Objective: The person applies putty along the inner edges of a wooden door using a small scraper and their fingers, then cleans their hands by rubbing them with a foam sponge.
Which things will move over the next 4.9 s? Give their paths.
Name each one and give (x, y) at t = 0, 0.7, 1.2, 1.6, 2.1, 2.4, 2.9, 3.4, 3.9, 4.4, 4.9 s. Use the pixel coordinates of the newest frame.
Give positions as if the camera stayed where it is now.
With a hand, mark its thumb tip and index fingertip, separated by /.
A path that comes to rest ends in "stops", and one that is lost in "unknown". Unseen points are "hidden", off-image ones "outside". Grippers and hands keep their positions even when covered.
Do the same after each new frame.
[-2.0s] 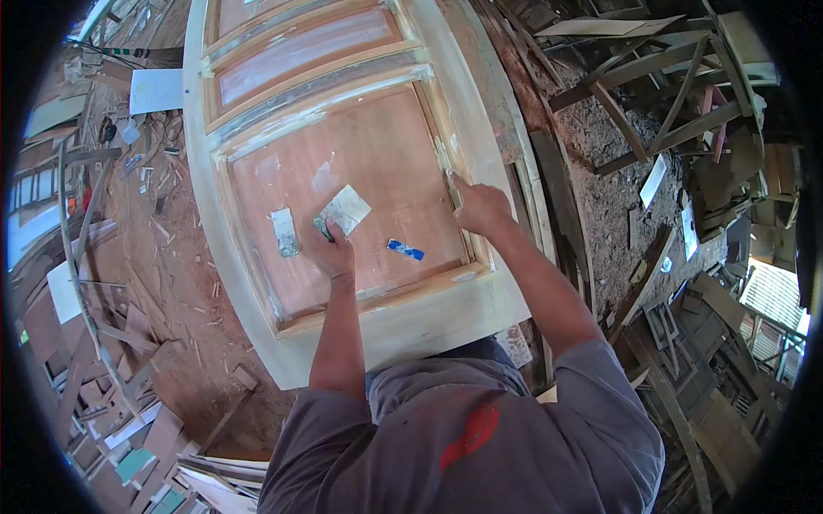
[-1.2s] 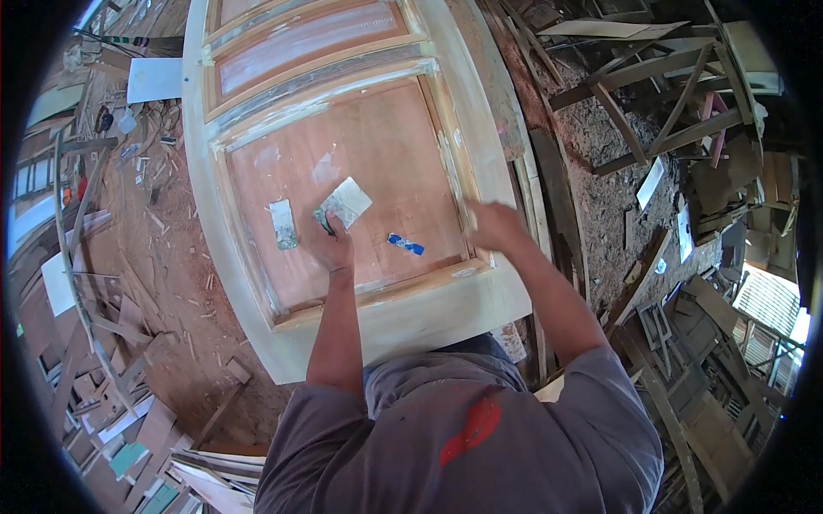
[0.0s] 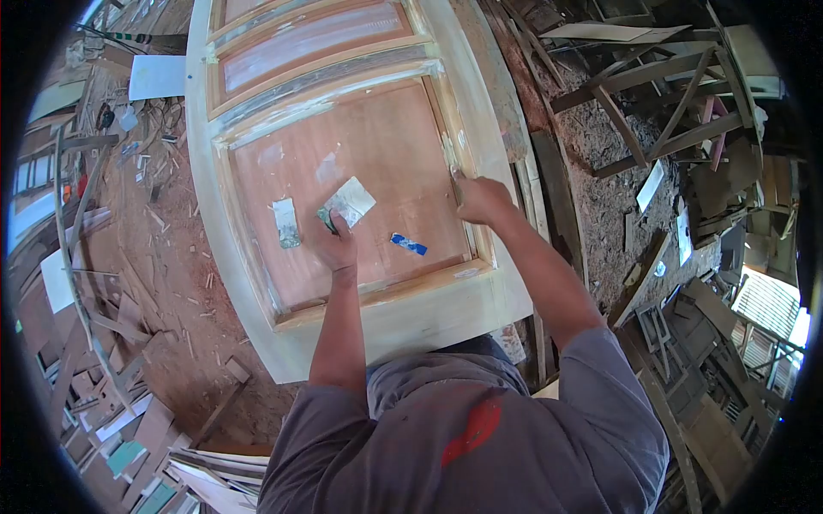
wide scraper with green grip: (347, 203) (347, 203) (347, 203) (347, 204) (347, 203) (347, 203) (347, 203) (346, 214) (335, 256) (319, 279) (333, 288)
left hand: (333, 210)/(327, 214) (334, 211)/(327, 215) (334, 211)/(329, 214) (333, 210)/(329, 216) (334, 210)/(328, 215) (334, 210)/(329, 215) (334, 210)/(328, 213) (331, 219)/(336, 219) (316, 265)/(322, 260) (299, 286)/(305, 280) (313, 293)/(321, 290)
right hand: (469, 205)/(459, 176) (465, 191)/(456, 163) (492, 273)/(478, 247) (471, 197)/(465, 165) (469, 196)/(449, 162) (482, 238)/(461, 203) (495, 286)/(479, 255) (471, 287)/(472, 277) (436, 303)/(444, 269) (452, 313)/(464, 272) (462, 325)/(468, 280)

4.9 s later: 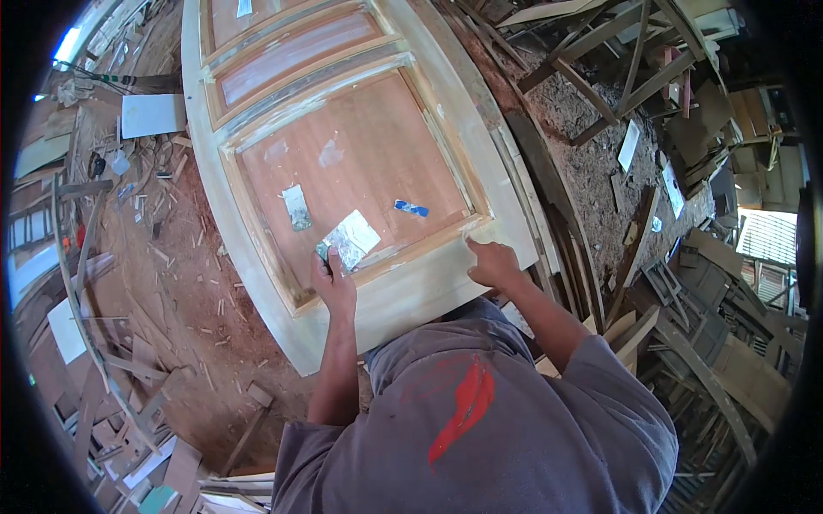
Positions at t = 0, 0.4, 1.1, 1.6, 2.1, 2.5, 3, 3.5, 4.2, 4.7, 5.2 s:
wide scraper with green grip: (350, 240) (363, 243) (403, 234) (404, 233) (405, 232) (392, 221) (398, 244) (404, 223) (298, 291) (253, 297) (249, 281)
narrow scraper with green grip: (297, 208) (297, 208) (297, 208) (297, 208) (297, 208) (297, 208) (297, 208) (297, 208) (297, 208) (297, 208) (334, 213)
small blue tube: (410, 208) (410, 208) (410, 208) (410, 208) (410, 208) (410, 208) (410, 208) (410, 208) (389, 223) stops
left hand: (331, 246)/(338, 246) (345, 250)/(350, 250) (382, 241)/(387, 241) (383, 239)/(389, 237) (386, 237)/(391, 234) (379, 231)/(380, 227) (417, 233)/(406, 226) (381, 230)/(382, 220) (289, 304)/(286, 296) (245, 311)/(245, 306) (242, 294)/(238, 286)
right hand: (473, 271)/(470, 228) (468, 260)/(472, 221) (485, 267)/(483, 223) (474, 261)/(478, 222) (469, 251)/(474, 221) (470, 235)/(472, 197) (392, 207)/(402, 160) (474, 207)/(480, 169) (382, 227)/(395, 204) (304, 221)/(314, 206) (356, 215)/(357, 209)

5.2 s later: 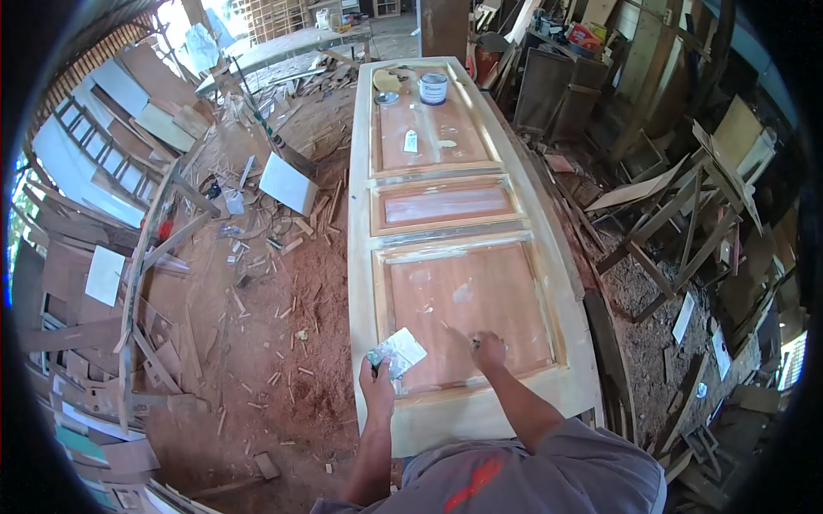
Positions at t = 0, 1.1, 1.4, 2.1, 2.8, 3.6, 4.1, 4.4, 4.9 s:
wide scraper with green grip: (397, 353) (549, 346) (549, 337) (543, 329) (544, 330) (559, 351) (545, 346) (449, 342) (452, 335)
narrow scraper with green grip: (460, 335) (598, 329) (592, 342) (597, 323) (617, 314) (626, 314) (609, 347) (585, 352) (570, 354)
left hand: (387, 360)/(385, 354) (567, 355)/(563, 347) (566, 347)/(560, 336) (559, 348)/(553, 325) (560, 344)/(557, 321) (557, 359)/(569, 353) (545, 353)/(555, 346) (452, 354)/(449, 347) (448, 335)/(430, 322)
right hand: (476, 342)/(478, 337) (608, 339)/(605, 327) (603, 350)/(596, 342) (602, 327)/(593, 320) (624, 317)/(615, 309) (630, 315)/(623, 309) (615, 349)/(604, 343) (584, 357)/(581, 352) (570, 357)/(571, 353)

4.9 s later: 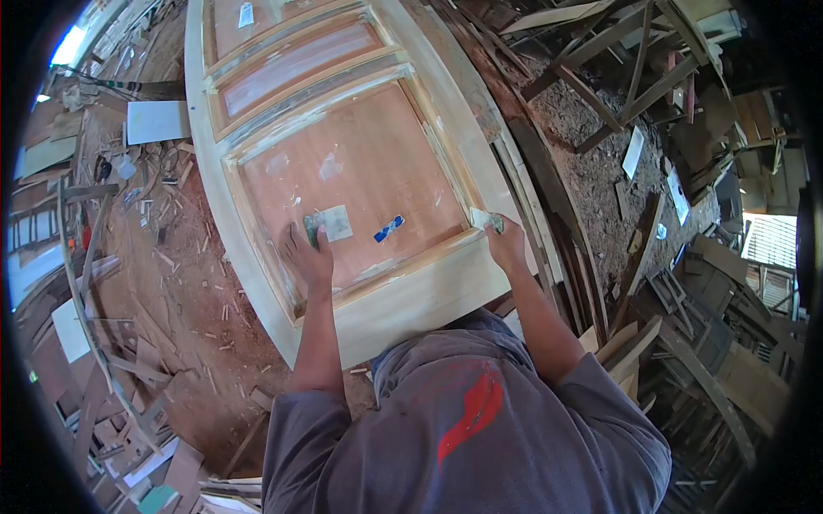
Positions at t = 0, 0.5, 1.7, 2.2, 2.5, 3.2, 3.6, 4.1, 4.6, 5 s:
narrow scraper with green grip: (486, 221) (472, 201) (365, 225) (362, 246) (321, 310) (325, 252) (312, 265) (297, 294) (291, 298) (280, 288)
left hand: (318, 230)/(292, 223) (322, 224)/(297, 212) (240, 351)/(238, 339) (276, 346)/(252, 342) (243, 346)/(228, 350) (244, 327)/(249, 323) (243, 307)/(258, 297) (256, 335)/(266, 326) (276, 377)/(285, 366) (316, 381)/(329, 378)
right hand: (488, 224)/(490, 217) (473, 205)/(476, 198) (368, 230)/(368, 220) (363, 250)/(363, 240) (327, 309)/(320, 303) (329, 255)/(326, 246) (314, 267)/(312, 260) (315, 295)/(297, 300) (301, 303)/(302, 301) (291, 291)/(286, 295)

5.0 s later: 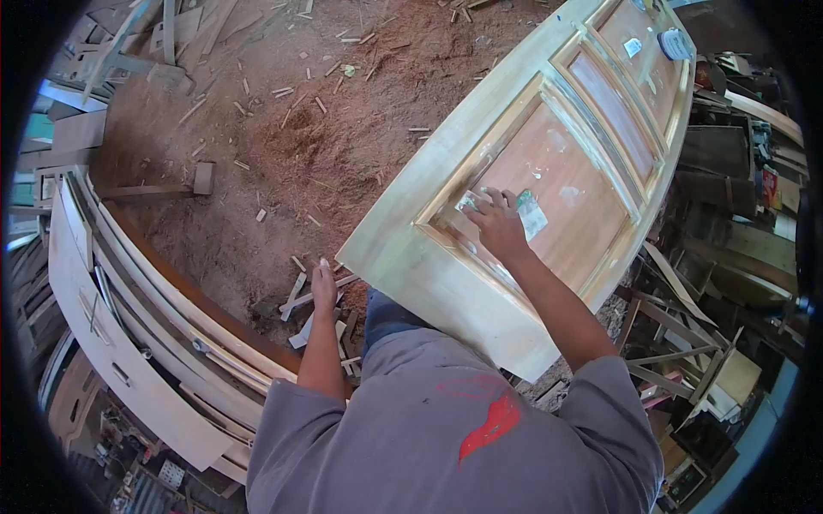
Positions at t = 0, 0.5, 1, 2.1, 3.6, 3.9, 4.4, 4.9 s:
narrow scraper with green grip: (473, 202) (477, 193) (503, 189) (478, 170) (461, 190) (470, 180) (490, 182) (473, 192)
right hand: (480, 218)/(467, 210) (489, 210)/(474, 202) (507, 196)/(504, 186) (486, 164)/(486, 158) (470, 186)/(464, 176) (481, 175)/(480, 164) (503, 195)/(495, 189) (480, 202)/(478, 203)

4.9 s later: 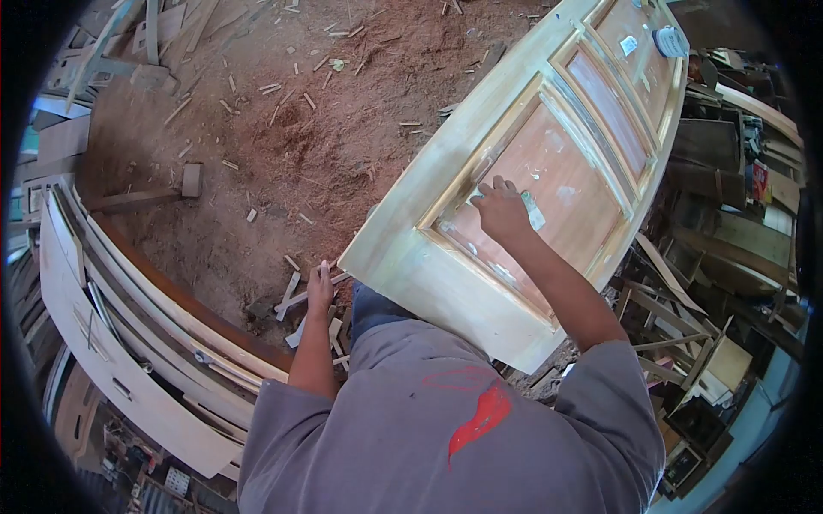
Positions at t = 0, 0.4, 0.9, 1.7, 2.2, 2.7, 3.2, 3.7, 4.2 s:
narrow scraper with green grip: (476, 197) (479, 189) (471, 208) (458, 218) (458, 228) (508, 251) (493, 230) (505, 198) (479, 182)
left hand: (325, 261)/(324, 268) (318, 265)/(318, 270) (329, 223)/(327, 228) (312, 227)/(309, 233) (291, 254)/(291, 258) (279, 196)/(271, 204) (320, 155)/(316, 159) (280, 180)/(275, 186) (300, 196)/(293, 201)
right hand: (483, 207)/(480, 207) (490, 204)/(478, 196) (478, 218)/(473, 216) (472, 225)/(469, 224) (460, 239)/(460, 235) (506, 262)/(510, 246) (496, 237)/(510, 230) (512, 204)/(521, 192) (490, 178)/(484, 167)

